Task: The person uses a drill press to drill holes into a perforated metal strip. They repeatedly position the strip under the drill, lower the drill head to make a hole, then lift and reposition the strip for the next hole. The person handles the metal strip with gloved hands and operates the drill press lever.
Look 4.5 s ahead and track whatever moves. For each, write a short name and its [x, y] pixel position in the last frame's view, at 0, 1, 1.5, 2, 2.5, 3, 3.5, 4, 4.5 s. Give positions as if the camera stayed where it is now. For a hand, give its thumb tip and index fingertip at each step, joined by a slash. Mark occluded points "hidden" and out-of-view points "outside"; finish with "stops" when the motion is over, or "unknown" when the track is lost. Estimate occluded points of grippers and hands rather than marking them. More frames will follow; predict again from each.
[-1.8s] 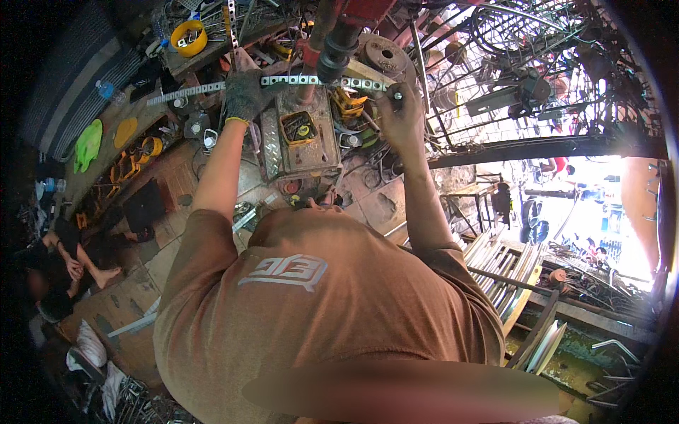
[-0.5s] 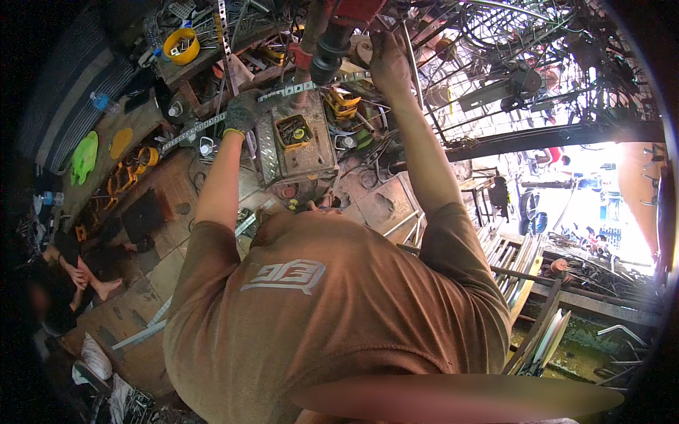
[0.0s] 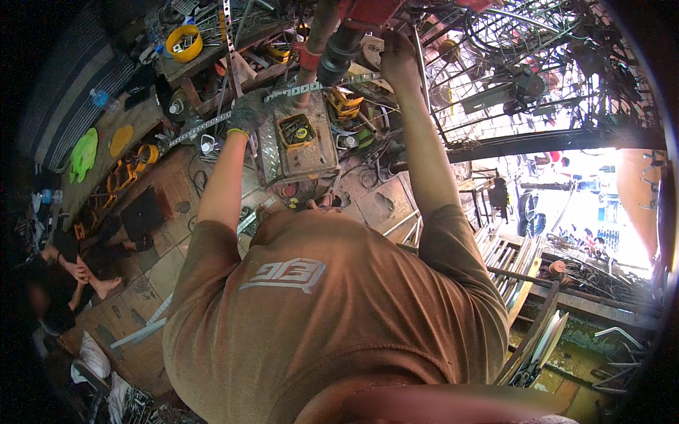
long perforated metal strip: [271, 96] [264, 102] [254, 98] [254, 89] [255, 83] [254, 88] [257, 84] [252, 75] [244, 60]
thin metal rod tool: hidden [392, 83] [388, 83] [388, 89] [387, 94] [381, 98] stops
left hand: [284, 100]/[269, 96] [278, 104]/[260, 103] [277, 98]/[252, 97] [275, 92]/[250, 93] [267, 88]/[247, 88] [273, 92]/[249, 88] [272, 89]/[243, 90] [277, 82]/[245, 75] [279, 73]/[247, 64]
right hand: [386, 36]/[388, 31] [393, 34]/[396, 29] [394, 52]/[403, 41] [396, 55]/[400, 42] [401, 64]/[407, 51] [395, 68]/[397, 57] [393, 71]/[397, 63] [397, 81]/[399, 73] [395, 88]/[399, 88]

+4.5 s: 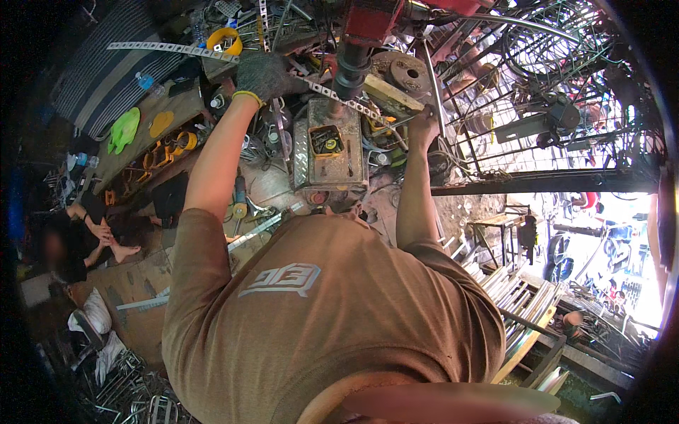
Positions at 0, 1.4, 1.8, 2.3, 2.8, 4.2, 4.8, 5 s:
long perforated metal strip: [271, 69] [268, 69] [269, 70] [269, 78] [274, 81] [286, 94] [297, 101] [303, 104]
thin metal rod tool: [406, 119] [396, 127] [398, 129] [401, 128] [408, 136] [421, 134] [420, 118] [423, 113]
left hand: [302, 84]/[274, 73] [304, 89]/[282, 72] [302, 91]/[280, 75] [300, 91]/[286, 74] [297, 95]/[281, 78] [300, 103]/[284, 92] [304, 110]/[290, 101] [305, 110]/[290, 104]
right hand: [424, 109]/[428, 109] [417, 124]/[423, 123] [411, 130]/[417, 131] [413, 130]/[419, 127] [421, 139]/[427, 137] [425, 145]/[429, 146] [419, 122]/[427, 121] [416, 111]/[424, 111]

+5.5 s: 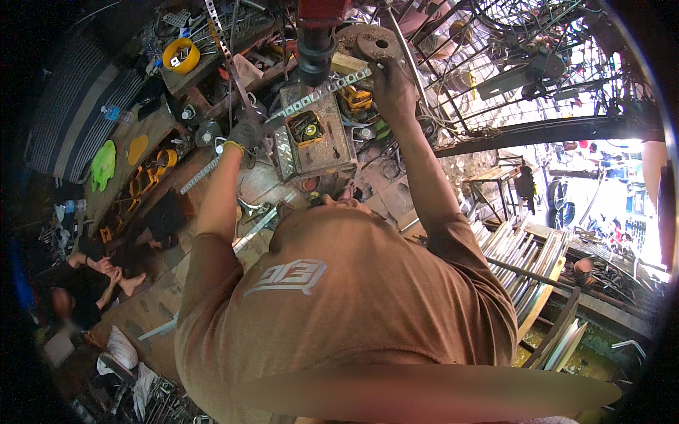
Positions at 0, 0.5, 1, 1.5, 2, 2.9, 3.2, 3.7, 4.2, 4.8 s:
long perforated metal strip: [269, 121] [278, 163] [253, 198] [257, 193] [250, 192] [253, 190] [255, 188] [254, 185] [246, 157] [249, 110]
thin metal rod tool: [381, 67] [388, 103] [331, 150] [328, 151] [333, 152] [373, 121] [374, 124] [373, 126] [370, 101] [375, 90]
left hand: [278, 124]/[265, 117] [290, 164]/[271, 171] [272, 181]/[256, 195] [274, 183]/[260, 193] [272, 182]/[256, 190] [267, 187]/[250, 199] [267, 187]/[251, 199] [269, 183]/[253, 195] [268, 157]/[250, 159] [277, 116]/[260, 110]
right hand: [375, 70]/[379, 63] [388, 109]/[395, 102] [351, 153]/[359, 146] [345, 153]/[353, 147] [353, 153]/[364, 149] [371, 120]/[370, 115] [368, 123]/[367, 119] [364, 130]/[365, 120] [368, 95]/[378, 82] [389, 72]/[401, 61]

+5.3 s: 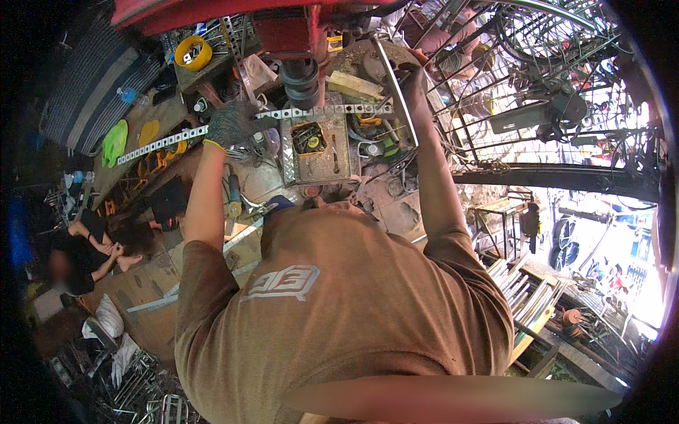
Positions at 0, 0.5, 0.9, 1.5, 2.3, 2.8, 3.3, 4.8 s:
long perforated metal strip: [253, 118] [259, 114] [271, 104] [269, 87] [270, 98] [270, 97] [257, 100] [241, 142]
thin metal rod tool: [380, 105] [387, 105] [390, 120] [386, 141] [377, 131] [372, 121] [381, 111] hidden
left hand: [273, 123]/[250, 120] [275, 118]/[261, 111] [280, 109]/[264, 104] [274, 97]/[258, 83] [275, 106]/[259, 94] [273, 98]/[265, 88] [275, 110]/[258, 99] [249, 146]/[237, 147]
right hand: [402, 73]/[399, 63] [388, 65]/[391, 47] [392, 70]/[396, 53] [408, 118]/[411, 121] [365, 113]/[371, 126] [363, 107]/[370, 116] [367, 100]/[375, 114] [375, 39]/[382, 29]

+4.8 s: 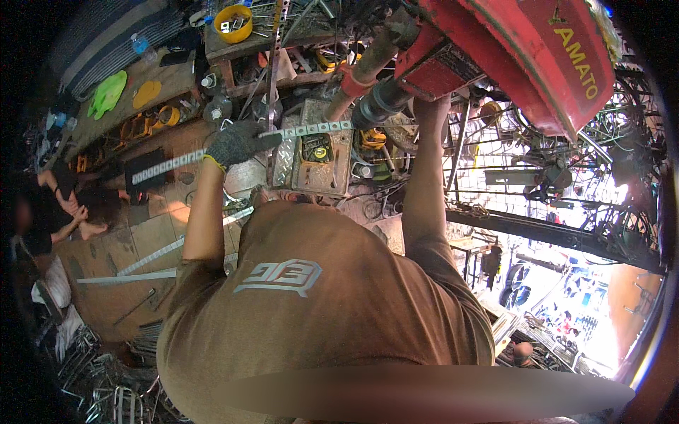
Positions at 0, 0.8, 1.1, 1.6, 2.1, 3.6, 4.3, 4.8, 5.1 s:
long perforated metal strip: [265, 135] [288, 99] [285, 99] [284, 90] [284, 87] [296, 82] [284, 100] [261, 110] [264, 110]
thin metal rod tool: hidden hidden hidden hidden [433, 159] [415, 164] [416, 164] [421, 139] [427, 165]
left hand: [276, 142]/[257, 138] [279, 102]/[265, 91] [279, 104]/[266, 92] [283, 91]/[266, 77] [283, 90]/[268, 75] [284, 74]/[276, 59] [276, 103]/[262, 90] [262, 118]/[247, 107] [256, 124]/[253, 112]
right hand: [426, 81]/[431, 73] [435, 121]/[426, 134] [426, 131]/[424, 138] [432, 143]/[425, 143] [424, 146]/[421, 144] [416, 151]/[416, 149] [411, 147]/[407, 151] [407, 122]/[410, 122] [425, 121]/[432, 115]

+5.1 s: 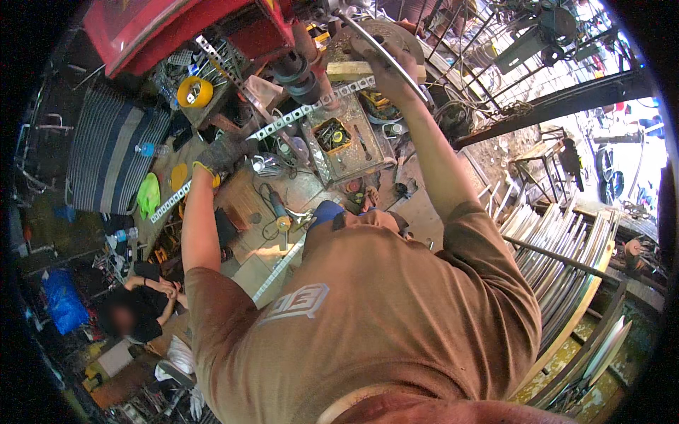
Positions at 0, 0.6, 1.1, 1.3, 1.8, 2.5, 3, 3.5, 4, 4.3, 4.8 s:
long perforated metal strip: [253, 138] [262, 141] [258, 146] [258, 150] [255, 149] [263, 150] [266, 146] [269, 143] [275, 135] stops
thin metal rod tool: [410, 91] [453, 130] [433, 200] [417, 238] [416, 213] [418, 236] [420, 211] [375, 184] [410, 217] [399, 219] [405, 225]
left hand: [252, 152]/[247, 144] [263, 147]/[267, 139] [268, 147]/[274, 139] [270, 151]/[269, 143] [264, 160]/[265, 153] [268, 158]/[266, 153] [271, 146]/[267, 134] [278, 144]/[276, 136] [280, 138]/[273, 134] [281, 136]/[273, 133] [277, 134]/[269, 126]
right hand: [372, 55]/[376, 45] [489, 127]/[485, 132] [421, 200]/[427, 207] [419, 233]/[418, 236] [413, 212]/[415, 215] [416, 234]/[423, 229] [409, 209]/[417, 209] [370, 184]/[375, 182] [406, 215]/[412, 219] [398, 218]/[403, 219] [400, 224]/[407, 223]

